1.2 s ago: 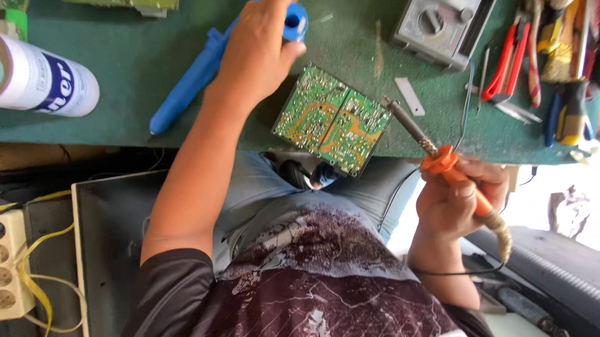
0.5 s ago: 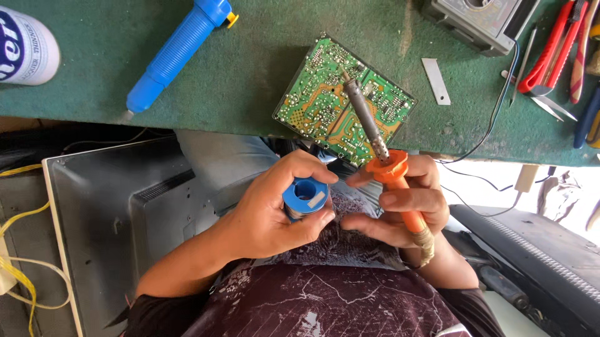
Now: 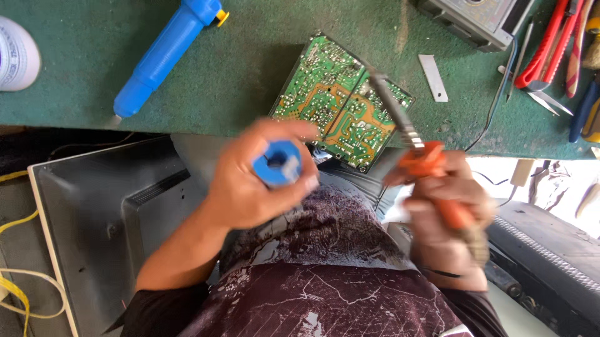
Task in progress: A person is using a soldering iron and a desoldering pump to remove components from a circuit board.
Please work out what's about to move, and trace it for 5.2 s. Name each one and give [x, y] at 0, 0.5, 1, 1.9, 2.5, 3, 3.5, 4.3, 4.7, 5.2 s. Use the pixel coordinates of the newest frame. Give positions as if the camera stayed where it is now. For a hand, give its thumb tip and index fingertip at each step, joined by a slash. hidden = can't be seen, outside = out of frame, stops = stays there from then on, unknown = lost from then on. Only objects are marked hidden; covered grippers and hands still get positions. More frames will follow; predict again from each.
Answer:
orange-handled soldering iron: [424, 161] [414, 147] [401, 139] [397, 138] [396, 138] [408, 143] [403, 148] [422, 147] [429, 145] [436, 148]
blue solder wire spool: [277, 164] [262, 124] [264, 129] [268, 129] [269, 130] [272, 132] [274, 131] [218, 70] [231, 69] [231, 69]
blue desoldering pump: [173, 44] [173, 44] [173, 44] [173, 44] [173, 44] [173, 44] [173, 44] [173, 44] [177, 27] [130, 145]
left hand: [316, 180]/[314, 135] [280, 121]/[275, 86] [283, 121]/[281, 94] [284, 123]/[286, 96] [285, 119]/[286, 95] [288, 125]/[290, 99] [290, 121]/[292, 100] [256, 65]/[225, 26] [182, 43]/outside [92, 200]/[131, 107]
right hand: [404, 207]/[425, 194] [431, 155]/[438, 148] [415, 144]/[422, 137] [413, 141]/[420, 136] [411, 140]/[416, 134] [427, 147]/[431, 143] [421, 154]/[424, 149] [442, 153]/[447, 150] [452, 153]/[452, 150] [461, 158]/[460, 153]

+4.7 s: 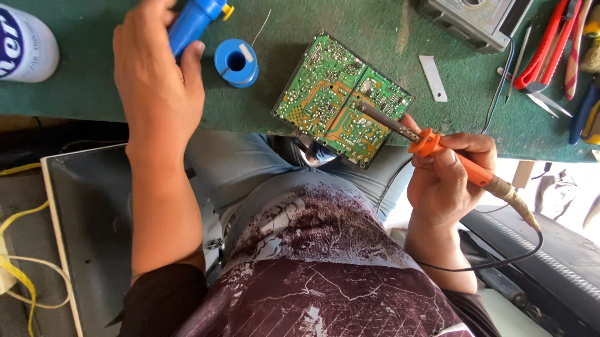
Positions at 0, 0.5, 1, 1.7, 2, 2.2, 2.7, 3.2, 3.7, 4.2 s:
orange-handled soldering iron: [426, 143] [433, 147] [475, 160] [476, 145] [401, 145] [398, 143] stops
blue desoldering pump: [187, 28] [141, 132] [290, 196] [249, 125] [197, 119] [217, 109] [245, 104] [263, 100] [278, 99] [300, 107]
left hand: [192, 45]/[172, 4] [105, 183]/[143, 102] [315, 243]/[299, 184] [272, 183]/[282, 122] [142, 196]/[189, 66] [186, 188]/[212, 41] [244, 168]/[256, 38] [258, 163]/[272, 36] [274, 163]/[285, 34] [302, 156]/[305, 52]
right hand: [448, 151]/[449, 148] [457, 156]/[456, 152] [520, 199]/[506, 174] [487, 160]/[499, 154] [423, 153]/[422, 148] [419, 151]/[415, 145] stops

